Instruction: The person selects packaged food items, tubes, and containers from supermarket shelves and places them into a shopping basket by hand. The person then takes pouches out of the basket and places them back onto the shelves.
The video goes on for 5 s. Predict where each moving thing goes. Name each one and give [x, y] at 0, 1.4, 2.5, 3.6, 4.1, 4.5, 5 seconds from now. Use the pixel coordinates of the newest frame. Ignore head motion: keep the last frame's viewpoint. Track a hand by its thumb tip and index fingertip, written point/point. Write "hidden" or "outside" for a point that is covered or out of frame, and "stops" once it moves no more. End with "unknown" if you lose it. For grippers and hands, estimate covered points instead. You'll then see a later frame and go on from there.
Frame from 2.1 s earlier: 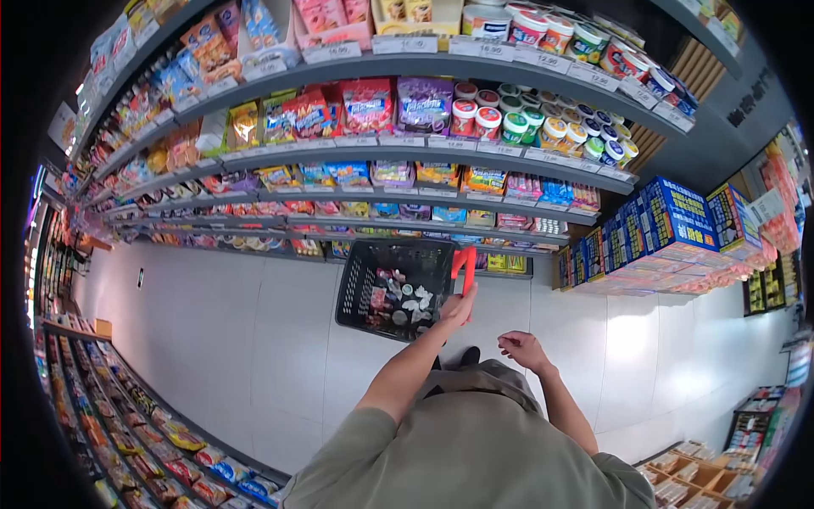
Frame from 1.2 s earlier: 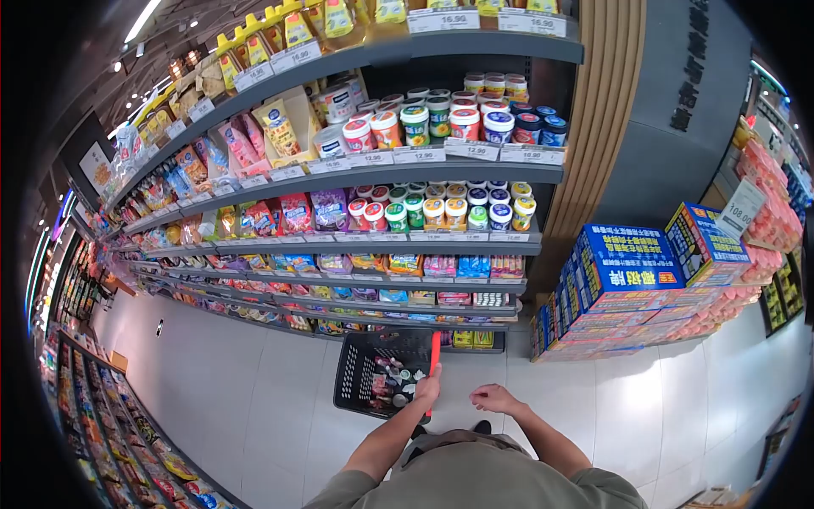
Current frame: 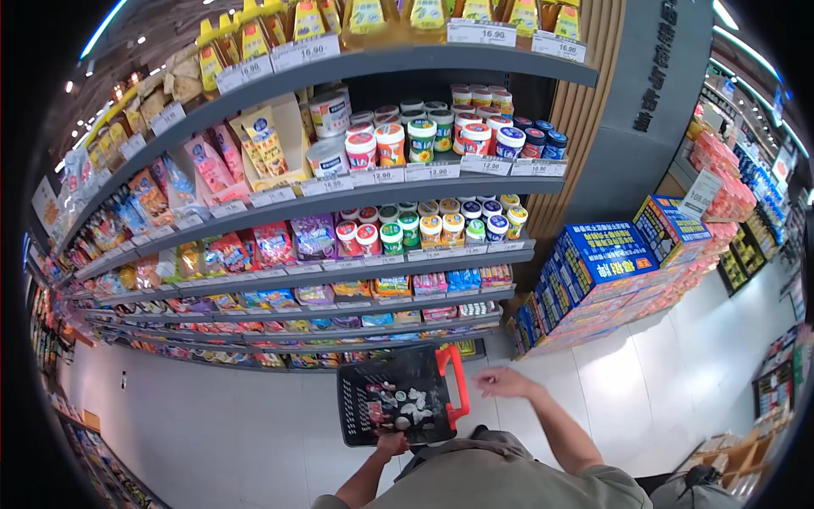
purple gum tub with white lid: [510, 143] [543, 182] [473, 355] [408, 384] [403, 384] [401, 387] [390, 389]
left hand: [404, 433]/[406, 439] [411, 407]/[416, 411] [477, 383]/[450, 357] [381, 475]/[384, 480] [404, 508]/outside [395, 501]/[401, 505] [375, 494]/[380, 497]
right hand: [478, 386]/[475, 382] [567, 169]/[563, 153] [494, 361]/[468, 319] [403, 386]/[412, 377] [402, 387]/[400, 377] [403, 390]/[398, 380] [398, 383]/[402, 383]

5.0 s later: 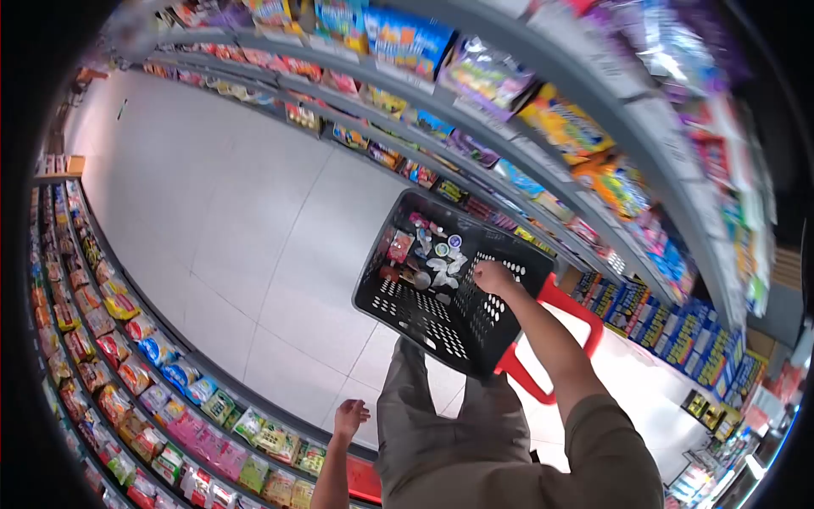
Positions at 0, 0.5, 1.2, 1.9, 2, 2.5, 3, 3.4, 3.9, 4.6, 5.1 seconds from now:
black shopping basket with red handle: [452, 282] [464, 326] [480, 328] [418, 307] [392, 303] [349, 299] [359, 315] [344, 296] [270, 266] [198, 215] [161, 182]
left hand: [361, 400]/[364, 403] [357, 393]/[360, 395] [401, 422]/[399, 419] [360, 423]/[361, 420] [341, 415]/[343, 412] [315, 391]/[318, 389] [336, 429]/[330, 426] [332, 435]/[335, 427] [272, 397]/[272, 388] [238, 384]/[245, 384] [190, 338]/[197, 340]
right hand: [478, 275]/[480, 275] [593, 359]/[599, 349] [577, 353]/[574, 346] [524, 335]/[545, 322] [503, 332]/[521, 313] [454, 324]/[478, 318] [487, 359]/[466, 339] [445, 339]/[445, 333] [350, 318]/[343, 306] [226, 244]/[225, 236] [175, 185]/[177, 177]

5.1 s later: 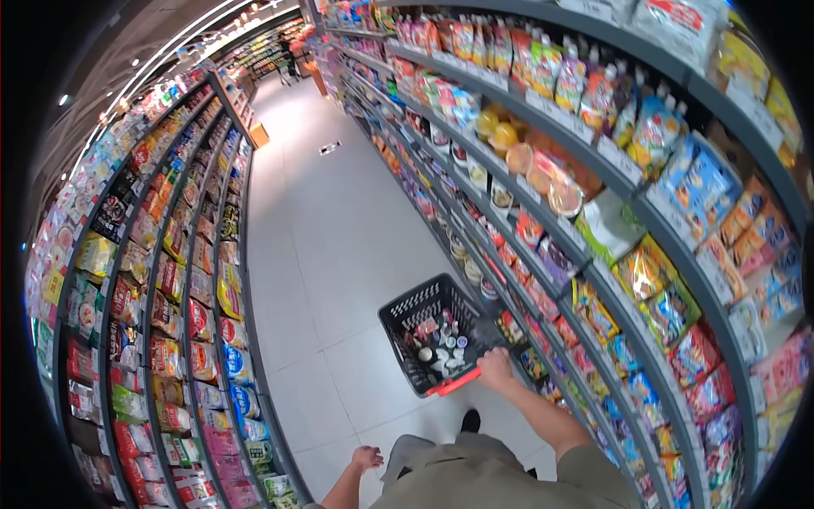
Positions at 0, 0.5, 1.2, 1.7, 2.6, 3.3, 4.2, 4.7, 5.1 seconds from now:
black shopping basket with red handle: [436, 335] [399, 291] [368, 238] [368, 209] [353, 208] [354, 198] [360, 178] [359, 173] [361, 170]
left hand: [378, 449]/[379, 451] [357, 433]/[355, 432] [317, 329]/[318, 335] [339, 229]/[339, 237] [306, 225]/[315, 228] [299, 191]/[297, 193] [340, 160]/[340, 162] [354, 145]/[353, 148] [333, 157]/[334, 158]
right hand: [482, 372]/[484, 367] [444, 319]/[449, 317] [403, 262]/[404, 258] [377, 245]/[380, 245] [322, 241]/[324, 246] [319, 208]/[322, 219] [356, 176]/[351, 178] [358, 171]/[352, 174] [356, 168]/[351, 173]

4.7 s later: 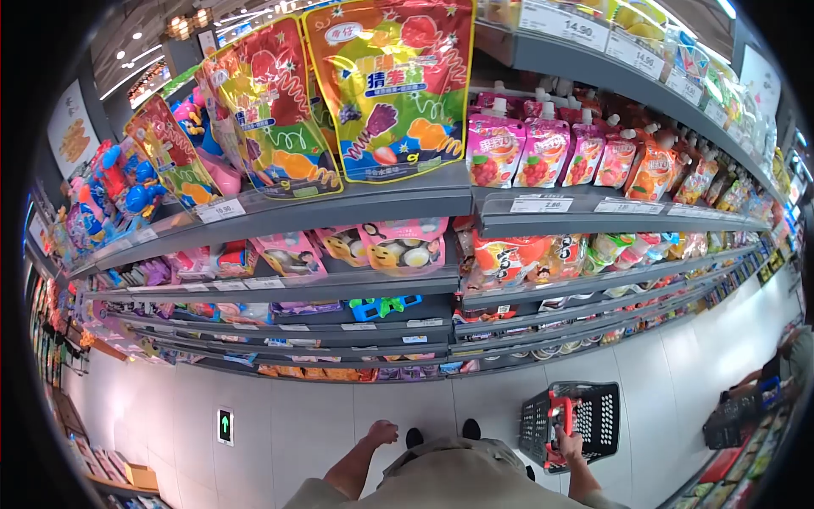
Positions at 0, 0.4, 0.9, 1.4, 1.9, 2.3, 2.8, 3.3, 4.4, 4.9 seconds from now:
black shopping basket with red handle: [571, 424] [556, 426] [563, 424] [563, 424] [570, 418] [576, 410] [580, 399] stops
left hand: [399, 430]/[398, 432] [371, 467]/[369, 466] [403, 445]/[403, 449] [446, 475]/[443, 479] [463, 471]/[459, 474] [457, 477]/[452, 479] [461, 474]/[456, 477] [446, 469]/[442, 472] [478, 456]/[474, 459] [498, 493]/[494, 498]
right hand: [558, 427]/[558, 437] [538, 432]/[540, 440] [527, 445]/[532, 455] [536, 448]/[535, 452] [547, 445]/[547, 448] [557, 432]/[557, 435] [561, 412]/[562, 416] [557, 405]/[558, 413] [593, 436]/[591, 434] [604, 417]/[602, 420]

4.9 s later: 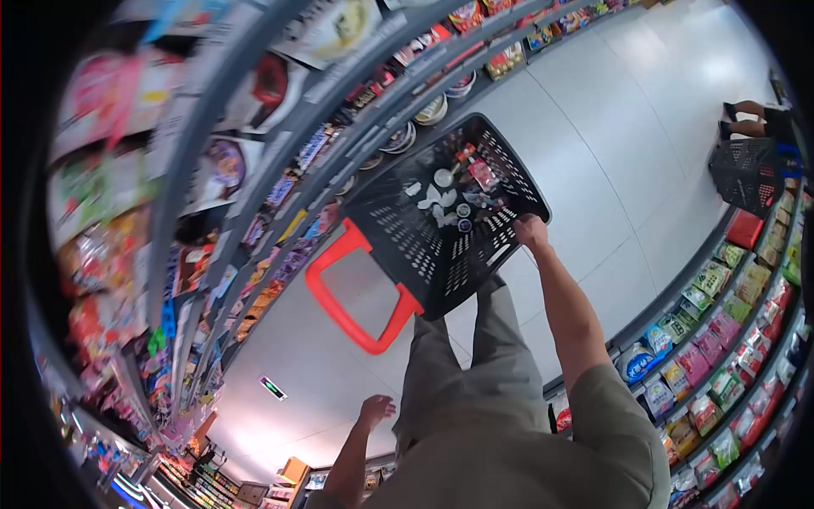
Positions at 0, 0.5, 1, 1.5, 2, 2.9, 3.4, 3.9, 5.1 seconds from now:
magenta grape jelly spout pouch: hidden [504, 207] [508, 209] [505, 226] [411, 330] [342, 315] [280, 315] [254, 318] hidden
left hand: [387, 396]/[391, 399] [402, 406]/[407, 410] [401, 386]/[408, 390] [331, 378]/[336, 376] outside outside/[274, 500] [218, 485]/[194, 452] [192, 462]/[168, 432] [213, 428]/[203, 406]
right hand: [517, 222]/[519, 221] [503, 208]/[508, 208] [503, 205]/[509, 205] [510, 287]/[514, 275] outside outside/[262, 506] [185, 476]/[185, 460] [171, 458]/[169, 441] unknown

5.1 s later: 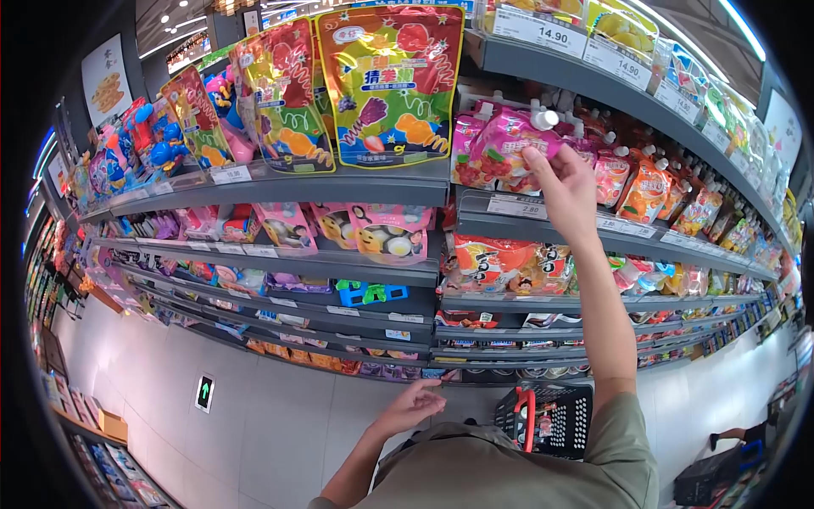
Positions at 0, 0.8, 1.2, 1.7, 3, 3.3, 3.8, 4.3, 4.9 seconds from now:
black shopping basket with red handle: [547, 420] [547, 420] [547, 420] [547, 420] [547, 420] [551, 417] [535, 424] [570, 407] [626, 416]
magenta grape jelly spout pouch: [509, 150] [484, 167] [481, 165] stops
pink peach jelly spout pouch: [543, 424] [543, 424] [543, 424] [543, 424] [543, 424] [543, 424] [540, 428] [559, 436] [637, 428]
left hand: [439, 405]/[440, 384] [432, 418]/[434, 403] [423, 429]/[423, 423] [396, 451]/[394, 455] [540, 406]/[533, 400] [537, 406]/[525, 404] [510, 437]/[496, 424] [544, 403]/[533, 396] [633, 431]/[634, 405]
right hand: [532, 152]/[529, 154] [499, 170]/[520, 161] [580, 323]/[579, 318] [538, 491]/[535, 493] [576, 435]/[574, 437] [559, 418]/[559, 420] [545, 412]/[547, 413] [567, 431]/[570, 433] [669, 417]/[663, 417]

